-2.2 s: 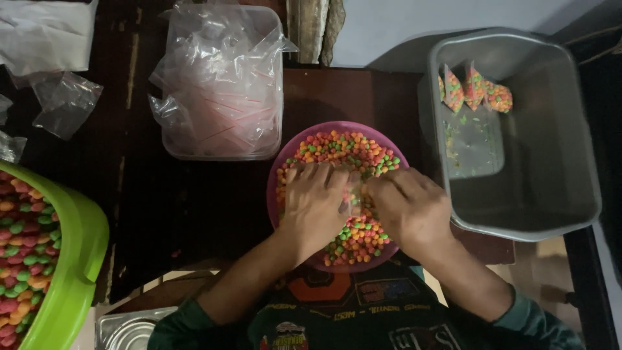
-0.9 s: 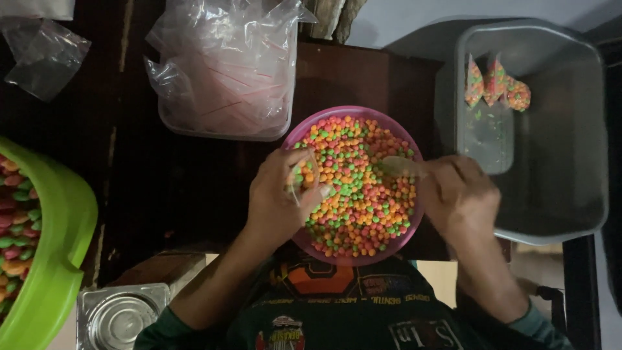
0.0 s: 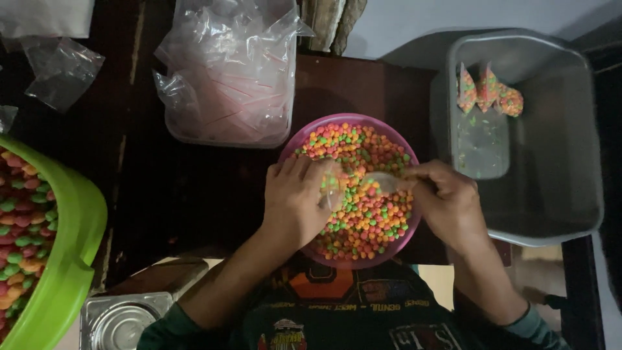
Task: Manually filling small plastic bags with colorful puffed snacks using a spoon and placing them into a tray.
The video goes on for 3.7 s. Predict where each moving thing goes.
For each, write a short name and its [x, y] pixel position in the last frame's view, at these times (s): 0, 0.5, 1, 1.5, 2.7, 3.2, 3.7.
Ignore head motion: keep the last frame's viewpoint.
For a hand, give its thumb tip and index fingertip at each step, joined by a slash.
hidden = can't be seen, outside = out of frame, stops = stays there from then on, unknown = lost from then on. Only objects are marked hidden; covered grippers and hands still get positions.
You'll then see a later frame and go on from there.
small clear snack bag: [330, 190] [324, 185] [356, 193] [348, 183] [324, 174] [320, 179] [323, 181]
left hand: [332, 193]/[333, 165] [327, 193]/[327, 160] [355, 198]/[355, 172] [369, 197]/[358, 156] [343, 191]/[338, 148] [339, 186]/[330, 148] [339, 188]/[331, 151]
right hand: [410, 180]/[403, 172] [394, 184]/[387, 176] [396, 185]/[391, 177] [406, 205]/[400, 192] [405, 178]/[405, 173] [399, 183]/[393, 185] [383, 193]/[383, 186]

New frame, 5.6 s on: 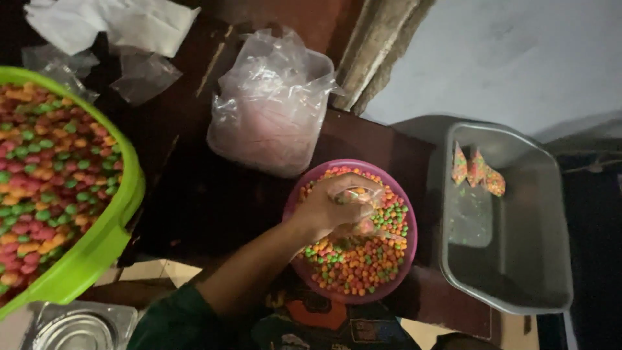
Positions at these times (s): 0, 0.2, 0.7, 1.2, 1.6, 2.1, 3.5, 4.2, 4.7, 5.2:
small clear snack bag: [358, 198] [367, 218] [383, 231] [377, 228] [378, 227] [382, 233] [509, 173] [500, 168] [518, 174] [515, 173]
filled snack packet: [494, 182] [494, 182] [494, 182] [494, 182] [494, 182] [494, 182] [494, 182] [486, 170] stops
left hand: [374, 209]/[380, 186] [372, 212]/[379, 208] [384, 225]/[386, 225] [373, 217]/[369, 220] [372, 218]/[374, 215] [366, 220]/[370, 222] [240, 219]/[226, 205] [244, 221]/[234, 207] stops
right hand: [521, 347]/[489, 319] [430, 286]/[414, 275] [391, 226]/[391, 227] [387, 220]/[387, 229] [381, 221]/[380, 226] [390, 231]/[385, 236] [481, 190]/[496, 175] [490, 177]/[493, 176] [514, 179]/[527, 171] [505, 179]/[521, 167]

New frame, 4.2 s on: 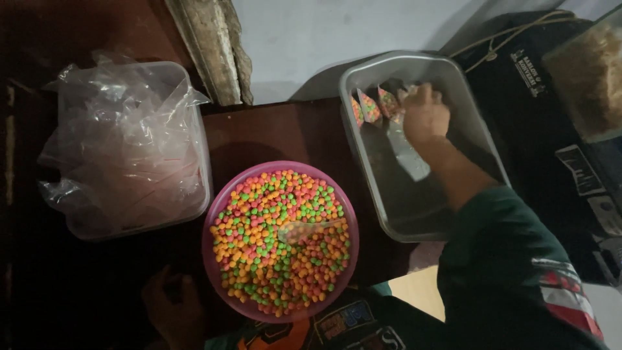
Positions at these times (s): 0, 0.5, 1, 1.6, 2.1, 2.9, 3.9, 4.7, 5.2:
small clear snack bag: [412, 95] [428, 96] [424, 97] [421, 102] stops
small clear snack bag: hidden hidden hidden hidden hidden hidden hidden [288, 264] [289, 278]
left hand: [184, 279]/[166, 269] [186, 279]/[164, 268] [184, 278]/[166, 268] [185, 278]/[165, 268] [181, 280]/[158, 271] [185, 192]/[184, 192] [162, 188]/[156, 173] [280, 259]/[278, 256] [303, 271]/[289, 284]
right hand: [411, 104]/[412, 101] [432, 97]/[439, 83] [423, 101]/[433, 82] [431, 99]/[431, 93] [457, 103]/[449, 93] [367, 268]/[362, 257] [345, 285]/[337, 277] [301, 264]/[303, 248] [300, 280]/[290, 285]

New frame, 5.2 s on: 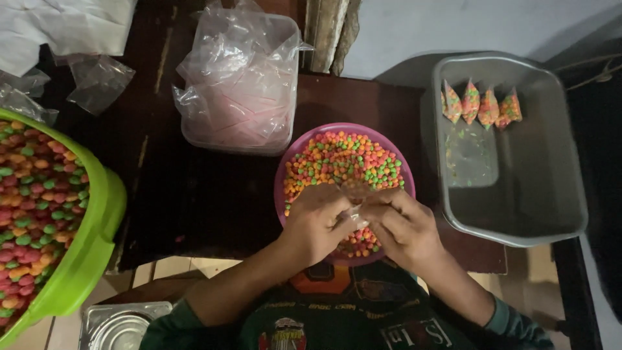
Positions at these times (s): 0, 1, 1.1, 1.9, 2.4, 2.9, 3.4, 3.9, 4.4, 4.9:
clear plastic spoon: [375, 190] [375, 190] [375, 190] [379, 189] [368, 190] [395, 157] [380, 185] [379, 186] [355, 189] [397, 192]
small clear snack bag: [354, 209] [364, 218] [364, 222] [335, 203] [315, 201] [283, 190] [309, 194] [328, 192] [347, 200] [315, 186]
left hand: [365, 209]/[350, 216] [366, 212]/[372, 200] [369, 224]/[375, 206] [350, 214]/[337, 191] [337, 211]/[320, 184] [317, 198]/[292, 168] [324, 198]/[308, 176] [337, 198]/[320, 178] [343, 200]/[339, 186] [340, 196]/[321, 170]
right hand: [364, 212]/[355, 213] [364, 229]/[358, 224] [359, 243]/[358, 224] [393, 200]/[388, 189] [392, 192]/[386, 189] [406, 170]/[408, 174] [386, 186]/[378, 183] [399, 184]/[387, 180] [370, 190]/[355, 190] [429, 185]/[419, 188]

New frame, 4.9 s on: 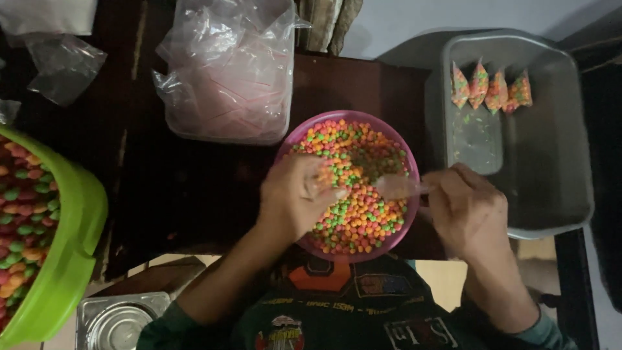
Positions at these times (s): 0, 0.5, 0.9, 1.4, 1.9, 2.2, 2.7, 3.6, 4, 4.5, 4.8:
clear plastic spoon: [404, 188] [381, 201] [382, 197] [392, 191] [358, 191] [402, 171] [376, 189] [377, 184] [365, 181] [379, 162] [308, 157]
small clear snack bag: [317, 182] [312, 192] [320, 193] [339, 193] [348, 196] [323, 181] [302, 184] [345, 190] [346, 187] [270, 182] [254, 196]
left hand: [344, 192]/[323, 164] [335, 193]/[315, 169] [334, 195]/[320, 175] [339, 195]/[333, 179] [354, 202]/[350, 174] [343, 191]/[328, 165] [325, 190]/[301, 161] [345, 193]/[339, 177] [351, 189]/[344, 169] [294, 180]/[273, 159] [282, 198]/[259, 175]
right hand: [441, 180]/[429, 184] [390, 200]/[388, 200] [403, 195]/[392, 194] [419, 185]/[406, 185] [373, 193]/[358, 199] [432, 173]/[420, 176] [383, 185]/[373, 185] [392, 179]/[382, 179] [398, 182]/[381, 181] [403, 165]/[390, 164] [328, 155]/[319, 155]

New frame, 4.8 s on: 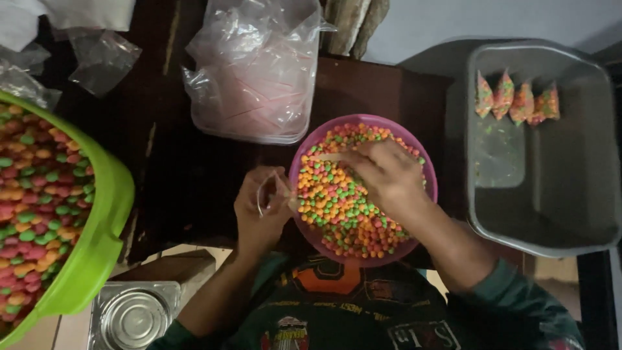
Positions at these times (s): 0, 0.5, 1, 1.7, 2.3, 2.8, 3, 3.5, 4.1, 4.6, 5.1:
clear plastic spoon: [332, 157] [353, 172] [376, 252] [395, 242] [426, 194] [396, 195] [400, 190] [389, 187] [382, 185] [409, 187] [404, 190]
small clear snack bag: [274, 192] [255, 201] [263, 206] [272, 206] [302, 200] [335, 191] [342, 189] [368, 192] [366, 182] [312, 170] [329, 182]
left hand: [300, 197]/[280, 172] [280, 200]/[263, 181] [288, 209]/[272, 187] [300, 213]/[283, 187] [329, 205]/[306, 176] [340, 186]/[335, 168] [347, 185]/[342, 173] [360, 197]/[364, 175] [381, 196]/[374, 170] [336, 179]/[326, 154] [354, 198]/[334, 163]
right hand: [351, 157]/[341, 156] [369, 179]/[361, 170] [394, 255]/[389, 248] [417, 237]/[404, 235] [447, 197]/[444, 196] [408, 199]/[405, 196] [416, 191]/[409, 193] [402, 187]/[396, 185] [408, 196]/[389, 185] [419, 191]/[413, 189] [412, 190]/[409, 187]

